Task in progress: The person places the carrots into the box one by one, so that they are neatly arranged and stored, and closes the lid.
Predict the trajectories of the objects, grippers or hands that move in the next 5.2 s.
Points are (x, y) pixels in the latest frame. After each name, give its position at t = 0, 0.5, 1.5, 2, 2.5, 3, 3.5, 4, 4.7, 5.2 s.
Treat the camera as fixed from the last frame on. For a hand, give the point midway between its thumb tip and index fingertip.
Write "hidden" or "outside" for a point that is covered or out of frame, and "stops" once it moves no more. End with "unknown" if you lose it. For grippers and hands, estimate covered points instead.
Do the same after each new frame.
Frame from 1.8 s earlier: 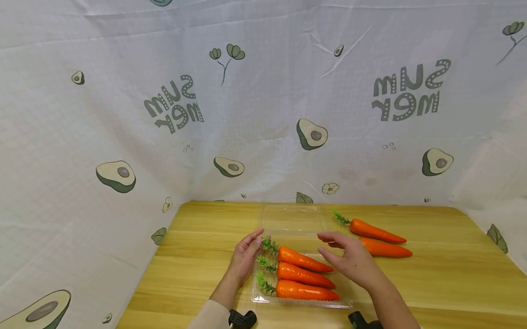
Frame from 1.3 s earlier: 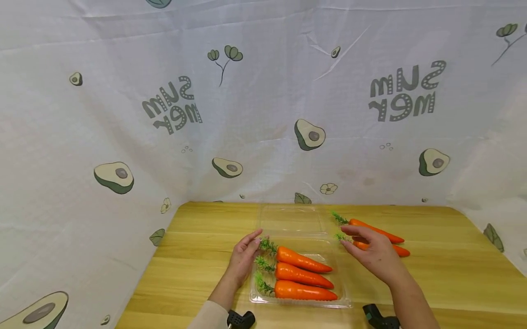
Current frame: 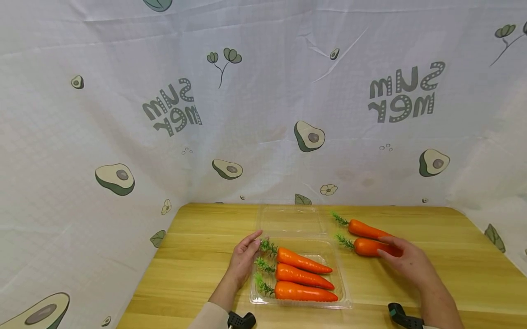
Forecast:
orange carrot with green top: (375, 249) (373, 249) (372, 248) (372, 239) (364, 236) (361, 236) (334, 247) (318, 253) (297, 271) (296, 277)
right hand: (388, 246) (386, 252) (384, 250) (387, 243) (380, 241) (373, 241) (347, 251) (330, 256) (308, 275) (305, 280)

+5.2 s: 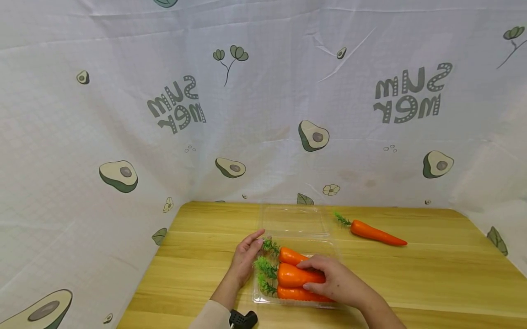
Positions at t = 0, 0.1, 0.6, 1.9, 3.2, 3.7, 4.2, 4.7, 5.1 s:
orange carrot with green top: (374, 233) (374, 233) (374, 233) (374, 233) (371, 231) (369, 228) (361, 223) (350, 220) (341, 221)
right hand: (308, 281) (308, 281) (314, 276) (362, 231) (388, 236) (385, 234) (377, 230) (364, 228) (357, 229)

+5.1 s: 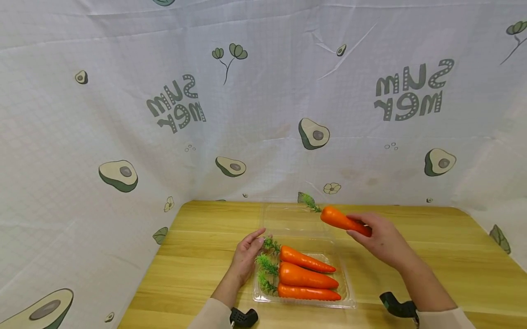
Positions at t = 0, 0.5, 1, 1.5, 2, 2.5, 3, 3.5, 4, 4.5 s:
orange carrot with green top: (342, 220) (328, 231) (312, 243) (303, 252) (301, 254) (300, 256) stops
right hand: (358, 228) (345, 237) (328, 250) (317, 256) (313, 260) (313, 262) (311, 261) (329, 242) (346, 231) (340, 233)

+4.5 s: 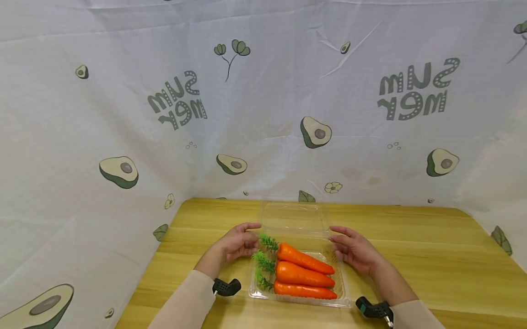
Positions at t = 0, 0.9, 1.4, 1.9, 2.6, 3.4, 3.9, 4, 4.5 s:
clear plastic box with hinged lid: (298, 264) (298, 256) (297, 252) (298, 253) (298, 254) (299, 257) stops
left hand: (270, 233) (270, 229) (270, 225) (270, 225) (269, 226) (266, 223) (267, 229) (265, 234) (264, 265)
right hand: (341, 233) (342, 228) (341, 225) (341, 226) (343, 229) (346, 228) (352, 236) (353, 240) (357, 267)

